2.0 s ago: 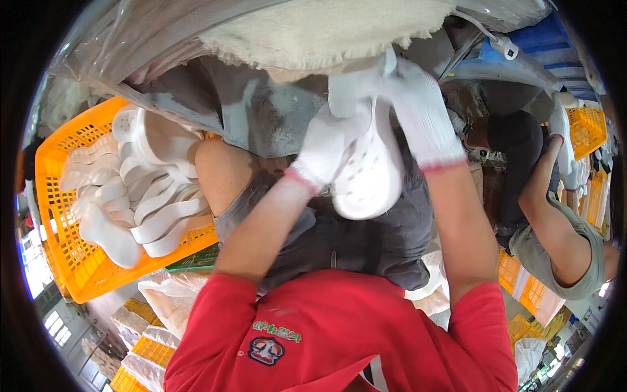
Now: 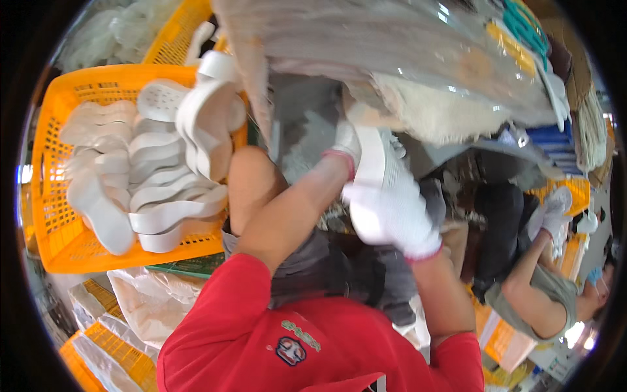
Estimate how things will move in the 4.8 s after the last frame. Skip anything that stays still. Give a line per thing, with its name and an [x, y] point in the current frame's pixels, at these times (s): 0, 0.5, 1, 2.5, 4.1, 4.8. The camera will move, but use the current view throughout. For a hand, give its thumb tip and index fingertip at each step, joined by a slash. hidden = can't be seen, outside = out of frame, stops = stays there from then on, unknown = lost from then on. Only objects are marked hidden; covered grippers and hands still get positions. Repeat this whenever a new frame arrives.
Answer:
white perforated shoe sole: [373, 176] [367, 181] [372, 153] [393, 191] hidden hidden
white perforated shoe sole: [216, 122] [216, 122] [216, 122] [216, 122] [436, 209] [359, 175]
left hand: [349, 102]/[379, 106] [348, 121]/[378, 133] [357, 117]/[382, 119] [354, 124]/[375, 122] [414, 149]/[417, 145] [375, 164]/[358, 149]
right hand: [367, 190]/[359, 164] [356, 230]/[370, 193] [369, 173]/[383, 151] [412, 244]/[422, 217] [436, 266]/[455, 253] [420, 123]/[416, 121]

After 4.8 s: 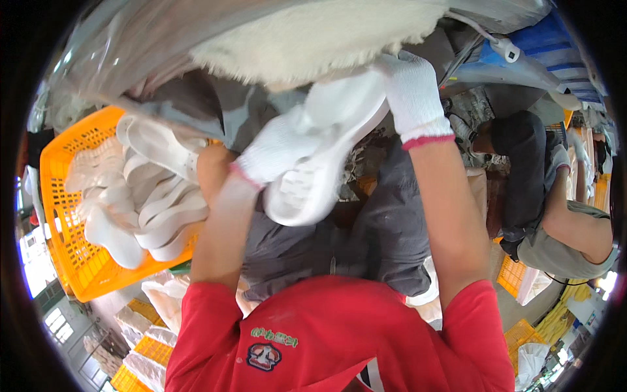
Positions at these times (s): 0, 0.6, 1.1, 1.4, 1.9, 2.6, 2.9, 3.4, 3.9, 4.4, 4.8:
white perforated shoe sole: [328, 142] [345, 85] [405, 107] [340, 123] [337, 93] [345, 134] [340, 107] [340, 99] [360, 123] [375, 132] hidden
left hand: [338, 126]/[323, 114] [331, 92]/[326, 86] [378, 82]/[381, 87] [286, 72]/[330, 62] [301, 87]/[332, 76] [306, 77]/[344, 76] [306, 57]/[340, 52] [296, 88]/[327, 75] [310, 72]/[329, 64] [328, 77]/[333, 79] [167, 135]/[164, 141]
right hand: [377, 67]/[375, 67] [386, 81]/[396, 70] [403, 156]/[390, 122] [337, 157]/[321, 125] [312, 119]/[318, 103] [343, 198]/[354, 160] [329, 135]/[330, 114] [296, 125]/[304, 103] [329, 170]/[322, 141] [385, 171]/[383, 151] [453, 228]/[457, 212]

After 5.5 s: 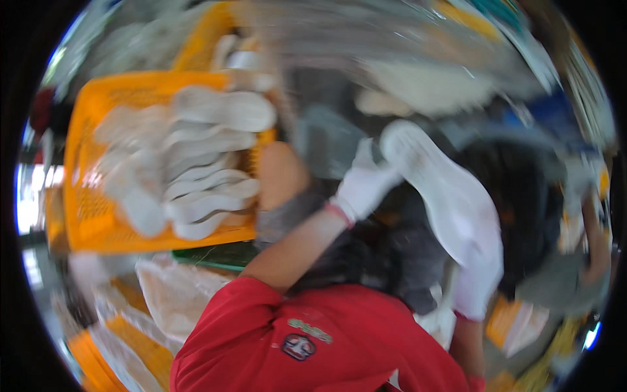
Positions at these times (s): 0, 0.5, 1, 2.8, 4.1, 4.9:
white perforated shoe sole: [443, 191] [420, 130] [393, 167] [391, 140] [391, 135] [397, 162]
left hand: [410, 163]/[393, 149] [388, 102]/[388, 103] [398, 147]/[392, 137] [398, 123]/[396, 115] [386, 101]/[400, 97] [379, 117]/[405, 124]
right hand: [469, 237]/[476, 220] [456, 142]/[452, 125] [427, 115]/[434, 108] [397, 159]/[398, 137] [391, 155]/[395, 135] [394, 206]/[399, 165]

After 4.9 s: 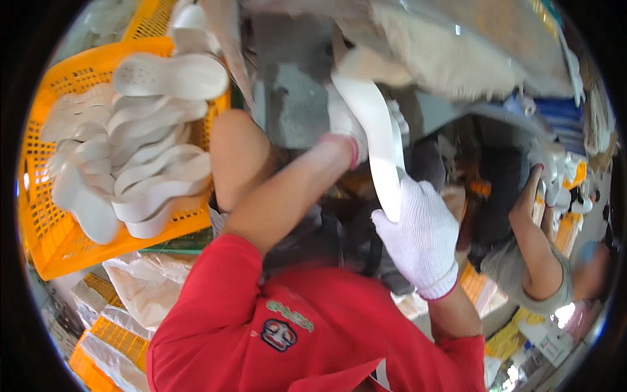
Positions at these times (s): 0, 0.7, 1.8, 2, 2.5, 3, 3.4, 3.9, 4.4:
white perforated shoe sole: [377, 137] [363, 142] [432, 261] [428, 256] hidden hidden hidden hidden hidden
white perforated shoe sole: [169, 76] [169, 76] [169, 76] [169, 76] [169, 76] [169, 76] [169, 76] [175, 78] [153, 161]
white perforated shoe sole: hidden hidden [365, 314] [365, 314] [364, 314] [406, 311] hidden hidden hidden
left hand: [355, 81]/[386, 91] [348, 64]/[358, 65] [369, 123]/[345, 138] [344, 113]/[320, 129] [328, 134]/[308, 145] [344, 130]/[322, 141] [319, 163]/[323, 146] [158, 63]/[147, 37] [115, 174]/[106, 158]
right hand: [376, 193]/[384, 145] [378, 157]/[389, 135] [418, 276]/[433, 274] [427, 269]/[437, 271] [380, 294]/[389, 295] [403, 316]/[407, 321] [418, 229]/[427, 225] [440, 252]/[441, 248] [367, 240]/[380, 200]

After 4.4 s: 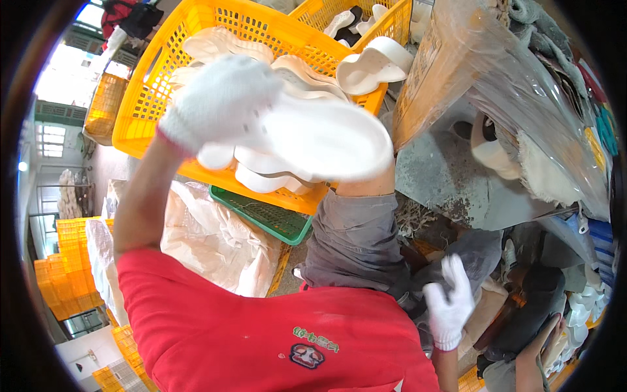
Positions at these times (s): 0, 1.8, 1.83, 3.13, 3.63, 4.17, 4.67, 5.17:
white perforated shoe sole: [304, 135] [507, 240] [510, 237] [466, 185] [474, 170] [456, 220] [467, 183] [469, 203]
left hand: [273, 122]/[274, 105] [510, 199]/[504, 203] [509, 195]/[503, 201] [487, 164]/[493, 160] [467, 163]/[473, 165] [472, 152]/[485, 172] [474, 136]/[491, 149] [447, 152]/[480, 179]
right hand: [429, 287]/[452, 261] [512, 238]/[536, 229] [517, 242]/[544, 239] [473, 205]/[482, 185] [467, 178]/[473, 171] [438, 237]/[467, 209] [470, 220]/[481, 213] [455, 227]/[471, 204]

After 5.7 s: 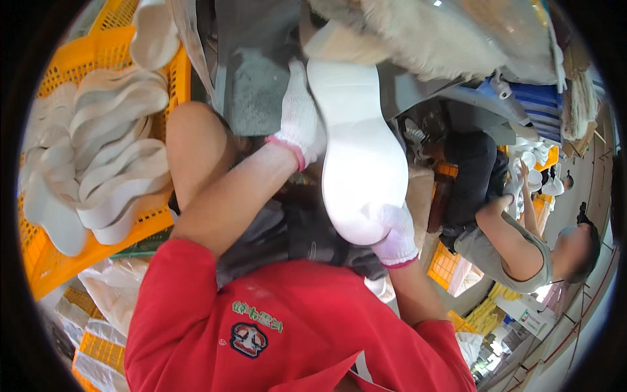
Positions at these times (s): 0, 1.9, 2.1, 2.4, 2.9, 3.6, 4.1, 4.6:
white perforated shoe sole: hidden [347, 83] [327, 112] [384, 132] [364, 68] [373, 107] [336, 92] [336, 133]
left hand: [300, 71]/[337, 72] [305, 75]/[272, 74] [320, 105]/[288, 79] [384, 88]/[379, 89] [337, 59]/[318, 55] [359, 75]/[378, 82] [332, 60]/[344, 64] [317, 38]/[347, 51]
right hand: [379, 200]/[374, 175] [407, 80]/[400, 75] [390, 68]/[388, 67] [398, 111]/[409, 91] [406, 77]/[423, 67] [385, 165]/[380, 142] [347, 115]/[348, 96] [317, 130]/[324, 93]

